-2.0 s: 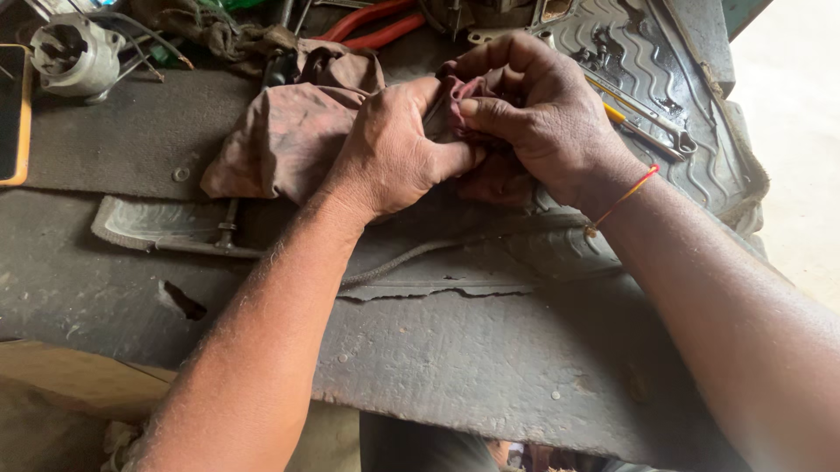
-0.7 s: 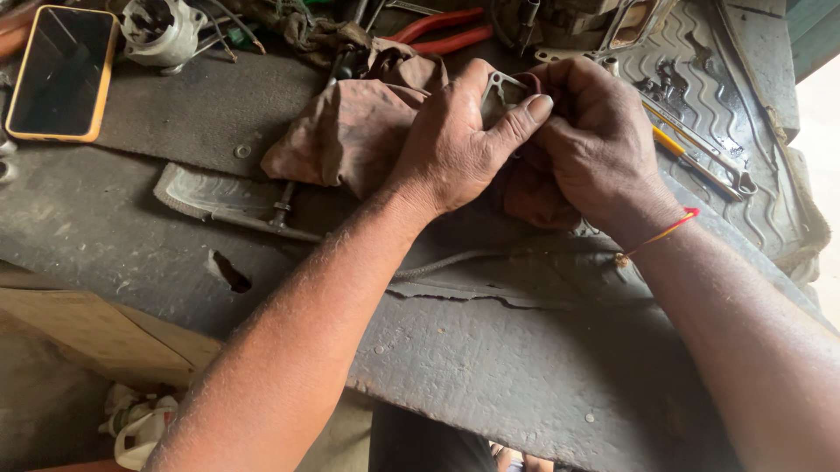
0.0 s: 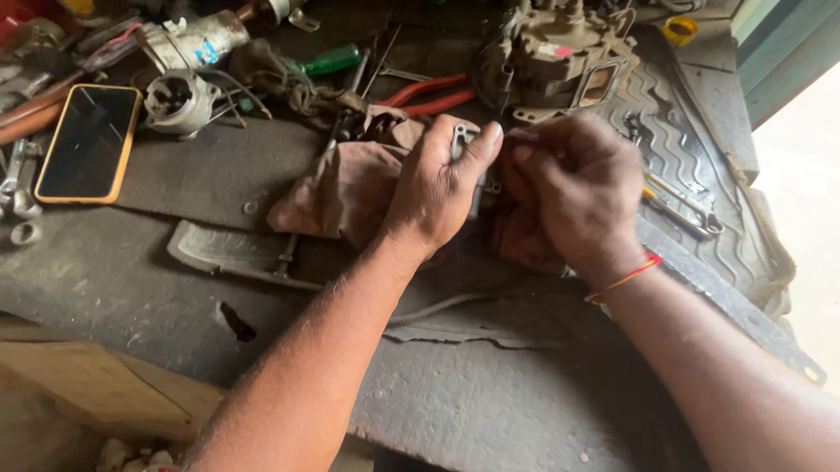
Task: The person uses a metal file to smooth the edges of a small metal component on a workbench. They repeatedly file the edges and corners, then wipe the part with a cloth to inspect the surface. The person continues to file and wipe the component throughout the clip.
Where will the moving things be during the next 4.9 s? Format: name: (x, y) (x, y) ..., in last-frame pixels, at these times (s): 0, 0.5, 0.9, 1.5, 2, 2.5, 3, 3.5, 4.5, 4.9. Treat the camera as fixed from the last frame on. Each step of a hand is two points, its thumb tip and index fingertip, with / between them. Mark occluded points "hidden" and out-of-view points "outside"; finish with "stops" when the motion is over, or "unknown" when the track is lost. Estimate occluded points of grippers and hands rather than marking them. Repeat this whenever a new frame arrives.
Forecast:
small silver metal housing with pipe spout: (470, 155) (454, 148) (424, 122) (533, 118) (533, 172) (539, 188) (538, 166) stops
dirty pink-red cloth rag: (367, 186) (369, 184) (452, 182) (382, 192) stops
long flat metal file blade: (709, 295) (709, 295) (709, 295) (709, 295) (698, 264) (722, 149) (693, 129) (615, 99) (621, 111) (606, 121)
left hand: (496, 127)/(484, 150) (468, 122)/(467, 136) (403, 83)/(411, 105) (550, 68)/(540, 88) (544, 143)/(535, 134) (554, 165)/(539, 148) (558, 163)/(548, 118) (558, 160)/(556, 133) stops
right hand: (520, 146)/(520, 134) (497, 193)/(476, 153) (497, 195)/(490, 175) (506, 238)/(508, 237) (621, 204)/(636, 191) (802, 79)/(783, 65) (692, 159)/(682, 140) (582, 132)/(617, 71) (581, 137)/(613, 77) (576, 136)/(615, 98)

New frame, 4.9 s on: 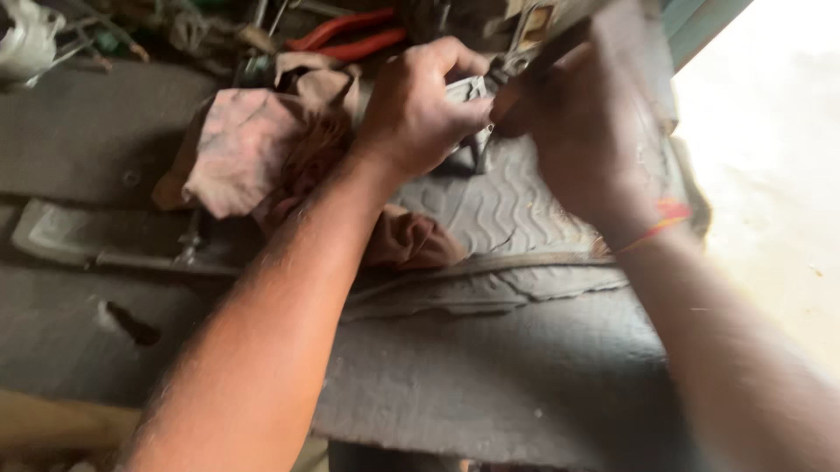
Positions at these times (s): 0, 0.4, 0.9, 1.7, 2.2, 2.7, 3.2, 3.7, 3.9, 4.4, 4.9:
small silver metal housing with pipe spout: (472, 111) (453, 98) (462, 130) (458, 162) (468, 147) (471, 145) (468, 145) (462, 142) (466, 147) (472, 147) (478, 147)
long flat metal file blade: (558, 55) (588, 40) (558, 89) (550, 218) (511, 155) (498, 130) (514, 146) (509, 156) (541, 171) (552, 209) (504, 143)
left hand: (496, 105)/(483, 76) (473, 90)/(458, 64) (469, 138)/(458, 114) (466, 163)/(441, 139) (468, 163)/(447, 143) (472, 160)/(454, 137) (465, 155)/(454, 129) (465, 153)/(453, 130) (465, 156)/(456, 133) (461, 147)/(463, 132) (465, 135)/(472, 128)
right hand: (518, 77)/(561, 31) (541, 82)/(583, 40) (541, 131)/(558, 81) (538, 228)/(514, 151) (538, 211)/(504, 150) (544, 197)/(506, 139) (557, 195)/(516, 147) (555, 222)/(516, 163) (544, 180)/(510, 134) (550, 213)/(526, 158) (546, 206)/(517, 155)

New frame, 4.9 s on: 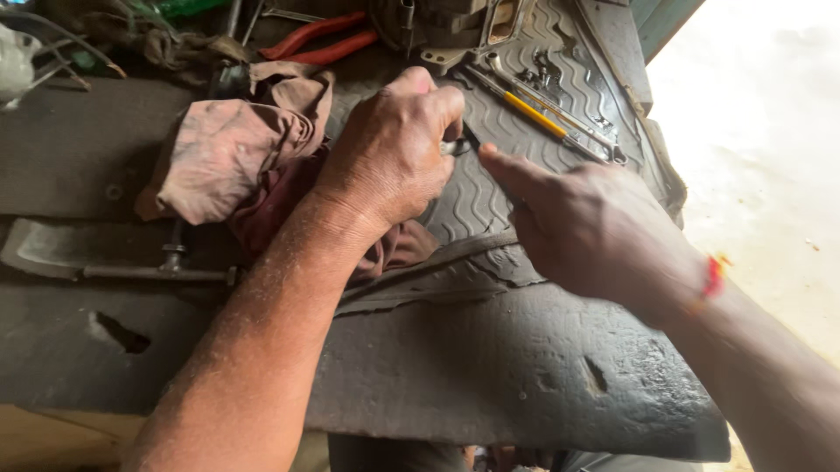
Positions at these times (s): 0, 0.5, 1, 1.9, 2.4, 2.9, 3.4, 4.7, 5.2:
small silver metal housing with pipe spout: (453, 147) (444, 150) (444, 141) (448, 130) (446, 134) (447, 130) (449, 136) (452, 159) (454, 167)
long flat metal file blade: (475, 142) (521, 194) (595, 167) (482, 153) (540, 199) (541, 200) (534, 191) (543, 175) (513, 195)
left hand: (439, 136)/(445, 129) (431, 135)/(439, 130) (439, 155)/(459, 69) (447, 154)/(428, 144) (449, 153)/(433, 137) (440, 157)/(428, 148) (439, 155)/(432, 140) (453, 188)/(423, 153) (471, 187)/(424, 153)
right hand: (522, 201)/(492, 152) (514, 185)/(482, 134) (595, 177)/(590, 136) (534, 224)/(500, 145) (542, 201)/(499, 125) (544, 205)/(500, 135) (536, 197)/(482, 121) (535, 195)/(523, 114) (535, 221)/(498, 141)

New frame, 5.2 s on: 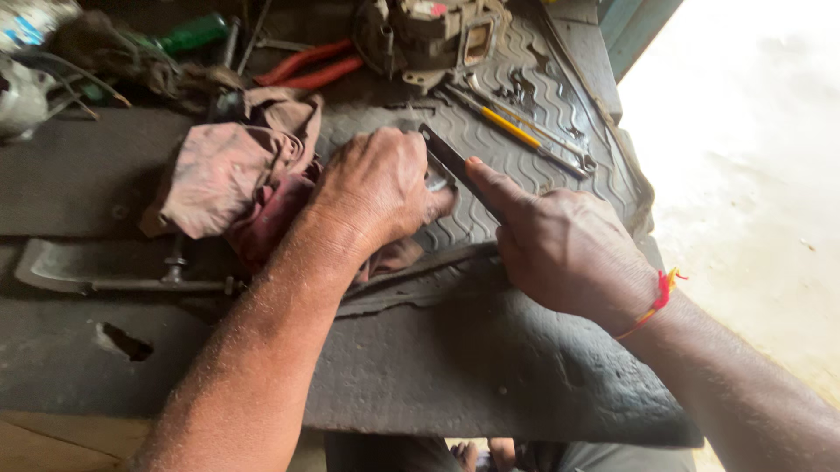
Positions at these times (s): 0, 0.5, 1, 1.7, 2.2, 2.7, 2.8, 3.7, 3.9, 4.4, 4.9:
small silver metal housing with pipe spout: (434, 181) (438, 173) (438, 181) (441, 169) (451, 161) (452, 165) (454, 162) (457, 173) (436, 153) (421, 153) (417, 151)
long flat metal file blade: (488, 205) (457, 147) (474, 171) (458, 148) (504, 180) (516, 189) (516, 192) (521, 198) (522, 180) (506, 184) (486, 193)
left hand: (451, 199)/(406, 169) (451, 200)/(403, 173) (457, 206)/(412, 174) (457, 205)/(414, 170) (463, 204)/(429, 152) (455, 180)/(435, 152) (454, 184)/(433, 151) (440, 167)/(442, 152) (434, 172)/(422, 142) (409, 171)/(397, 166) (417, 168)/(398, 158)
right hand: (510, 228)/(472, 155) (511, 215)/(476, 147) (503, 191)/(459, 127) (512, 209)/(476, 145) (516, 198)/(481, 134) (502, 181)/(472, 119) (513, 196)/(489, 135) (501, 190)/(486, 130) (494, 167)/(493, 104) (488, 188)/(478, 107) (482, 188)/(457, 125)

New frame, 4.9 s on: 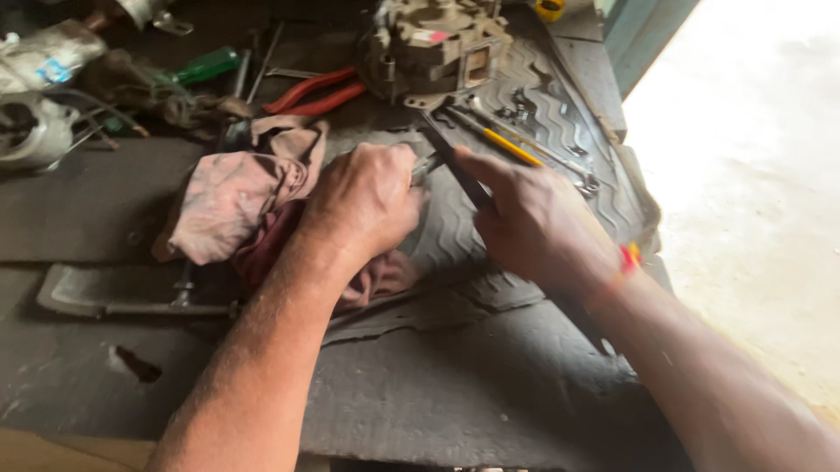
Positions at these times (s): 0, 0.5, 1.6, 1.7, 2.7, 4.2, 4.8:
small silver metal housing with pipe spout: (423, 170) (440, 188) (430, 181) (432, 184) (432, 193) (439, 182) (431, 179)
left hand: (423, 188)/(404, 178) (449, 204)/(427, 167) (445, 207)/(418, 168) (433, 202)/(407, 165) (438, 202)/(405, 181) (416, 191)/(407, 199) (420, 173)/(411, 182)
right hand: (488, 208)/(462, 145) (482, 202)/(472, 132) (477, 211)/(458, 148) (469, 217)/(447, 150) (474, 208)/(454, 147) (467, 203)/(454, 141) (464, 201)/(446, 141)

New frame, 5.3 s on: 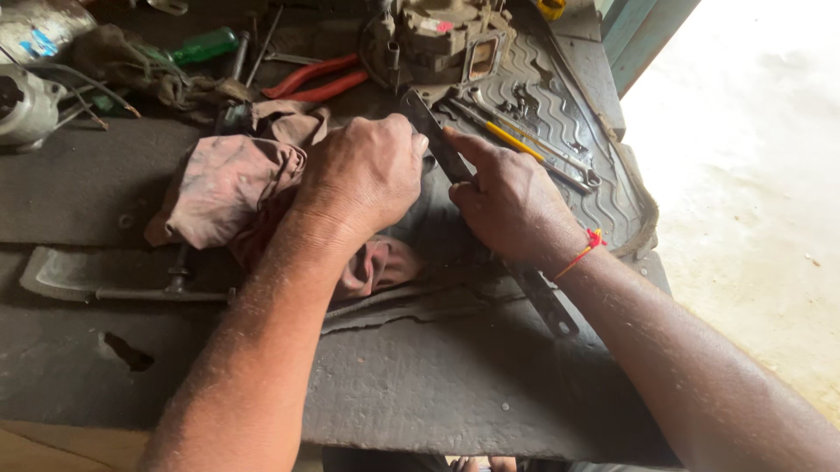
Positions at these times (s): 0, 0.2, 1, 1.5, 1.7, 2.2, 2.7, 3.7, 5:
small silver metal housing with pipe spout: (427, 164) (425, 166) (417, 174) (405, 181) (404, 181) (405, 183) (403, 179) (420, 173) (411, 161)
long flat metal file blade: (475, 199) (471, 218) (475, 215) (477, 208) (474, 212) (476, 207) (477, 207) (473, 210) (482, 205)
left hand: (422, 136)/(400, 149) (416, 132)/(396, 149) (410, 132)/(393, 148) (411, 146)/(385, 142) (406, 148)/(384, 141) (408, 144)/(379, 140) (404, 146)/(383, 140) (420, 166)/(406, 163) (423, 173)/(400, 154)
right hand: (458, 191)/(449, 128) (451, 203)/(441, 138) (452, 202)/(436, 136) (456, 198)/(444, 140) (450, 201)/(432, 141) (459, 201)/(432, 142) (453, 202)/(440, 139) (460, 195)/(442, 131) (459, 194)/(448, 130)

